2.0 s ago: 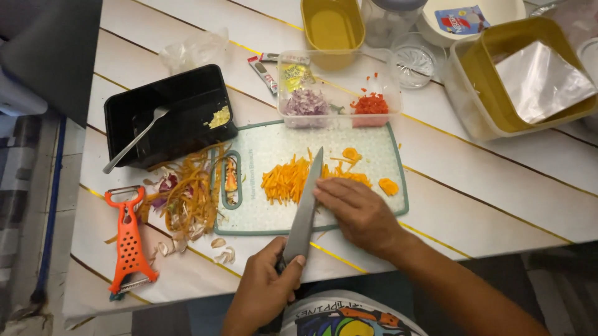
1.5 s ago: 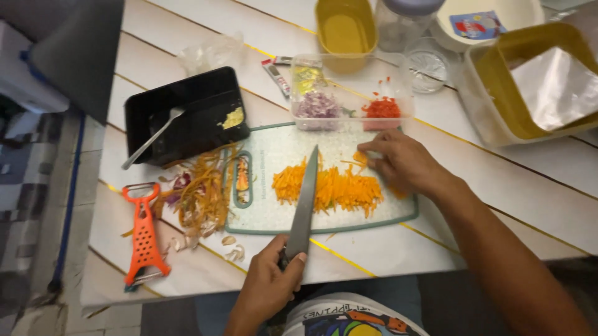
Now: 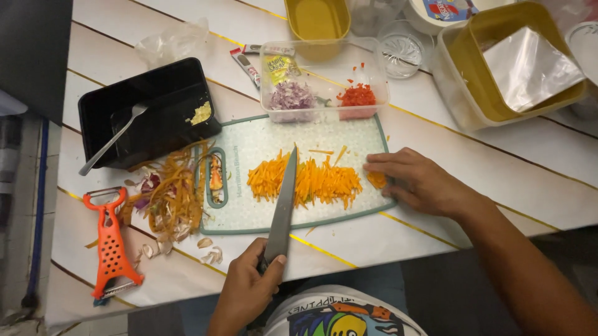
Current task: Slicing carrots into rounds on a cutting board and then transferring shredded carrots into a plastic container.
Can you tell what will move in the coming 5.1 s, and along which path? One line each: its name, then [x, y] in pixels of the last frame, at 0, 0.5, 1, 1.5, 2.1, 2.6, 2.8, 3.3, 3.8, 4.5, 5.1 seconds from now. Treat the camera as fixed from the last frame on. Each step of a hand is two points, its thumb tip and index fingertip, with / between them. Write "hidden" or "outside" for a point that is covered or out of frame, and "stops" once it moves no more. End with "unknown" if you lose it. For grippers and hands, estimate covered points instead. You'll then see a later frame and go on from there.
kitchen knife with black handle: [282, 213] [279, 210] [331, 237] [336, 226] [351, 223] [346, 226] [339, 224] [344, 219] [348, 223] [344, 219] [351, 213]
round carrot slices: [377, 178] [365, 182] [373, 181] [373, 180] [374, 184] [369, 185] [367, 186] stops
left hand: [282, 253]/[285, 251] [278, 256]/[276, 262] [326, 280]/[315, 278] [331, 265]/[320, 268] [347, 263]/[337, 266] [339, 267]/[332, 268] [331, 264]/[326, 266] [337, 264]/[332, 266] [342, 266]/[338, 268] [338, 262]/[333, 264] [338, 259]/[337, 258]
right hand: [385, 190]/[365, 168] [367, 189]/[361, 181] [372, 195]/[370, 173] [374, 190]/[374, 183] [372, 196]/[375, 189] [368, 196]/[370, 188] [368, 196]/[370, 188] [366, 195]/[368, 189] [371, 201]/[371, 185] [363, 197]/[364, 190] [363, 196]/[363, 188]

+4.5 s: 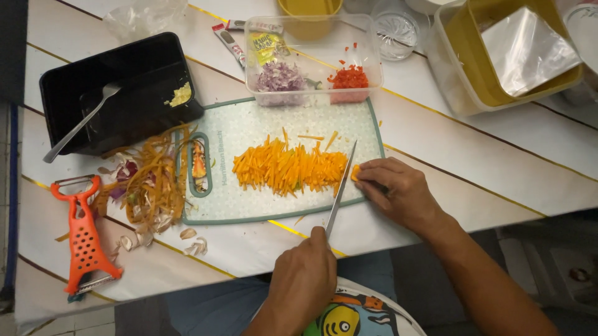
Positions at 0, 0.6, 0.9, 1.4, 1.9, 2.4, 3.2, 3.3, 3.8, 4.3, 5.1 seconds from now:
kitchen knife with black handle: [335, 206] [342, 200] [343, 201] [345, 203] [341, 200] [345, 199] [346, 196] stops
left hand: [328, 250]/[324, 252] [328, 247]/[327, 246] [327, 249]/[329, 244] [328, 253]/[328, 244] [325, 246]/[328, 236] stops

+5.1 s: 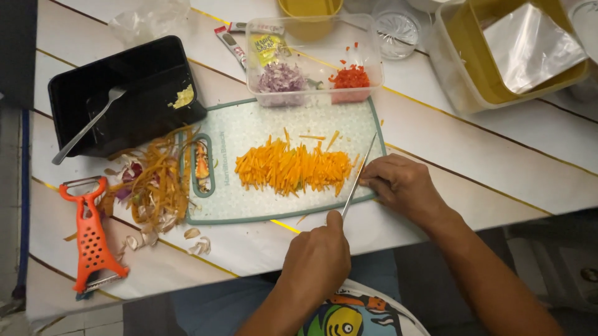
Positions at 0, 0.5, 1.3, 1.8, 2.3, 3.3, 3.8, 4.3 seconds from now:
kitchen knife with black handle: [351, 195] [348, 195] [350, 198] [351, 199] [346, 199] [340, 201] [352, 204] [349, 204]

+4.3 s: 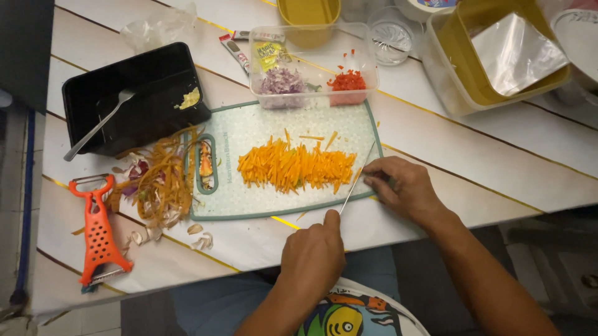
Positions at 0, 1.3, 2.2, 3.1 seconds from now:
kitchen knife with black handle: [347, 201] [318, 207] [305, 216] [222, 192]
left hand: [328, 240]/[331, 231] [293, 232]/[302, 218] [292, 241]/[276, 244] [231, 223]/[209, 208]
right hand: [367, 180]/[365, 171] [360, 178]/[339, 169] [342, 183]/[338, 175] [349, 183]/[359, 157]

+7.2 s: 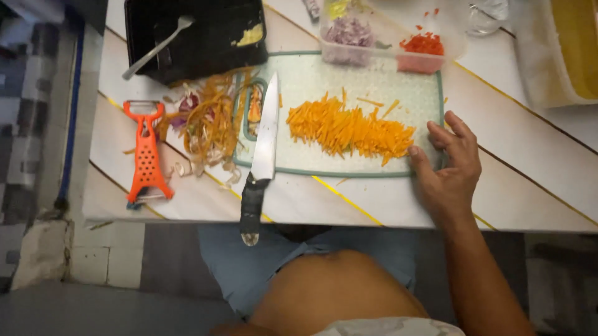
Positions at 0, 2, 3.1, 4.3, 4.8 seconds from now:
black plastic container: [196, 35] [196, 35] [196, 35] [208, 27] [231, 40]
metal fork: [159, 48] [159, 48] [170, 25] [128, 30] [146, 44]
right hand: [411, 148]/[430, 123] [410, 145]/[424, 123] [405, 144]/[414, 126] [409, 145]/[415, 128] [407, 148]/[416, 130]

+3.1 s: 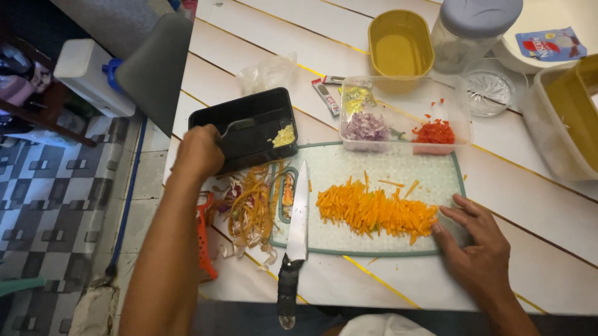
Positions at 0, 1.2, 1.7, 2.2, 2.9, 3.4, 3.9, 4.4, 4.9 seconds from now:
black plastic container: [245, 132] [256, 135] [275, 148] [286, 145] [281, 146] [281, 138] stops
metal fork: [225, 133] [199, 149] [212, 161] [245, 155] [255, 177] [264, 178] [266, 182] [273, 207] [258, 190]
left hand: [207, 151]/[219, 138] [222, 156]/[213, 169] [233, 177]/[212, 193] [252, 168]/[241, 167] [274, 179]/[260, 184] [279, 169]/[268, 176] [272, 190]/[270, 192] [273, 222]/[278, 222] [259, 205]/[256, 199]
right hand: [437, 226]/[443, 209] [441, 226]/[445, 210] [440, 229]/[446, 213] [438, 229]/[445, 214] [438, 227]/[444, 211] [397, 244]/[402, 217] [326, 235]/[311, 198] [315, 229]/[309, 205] [317, 225]/[318, 206]

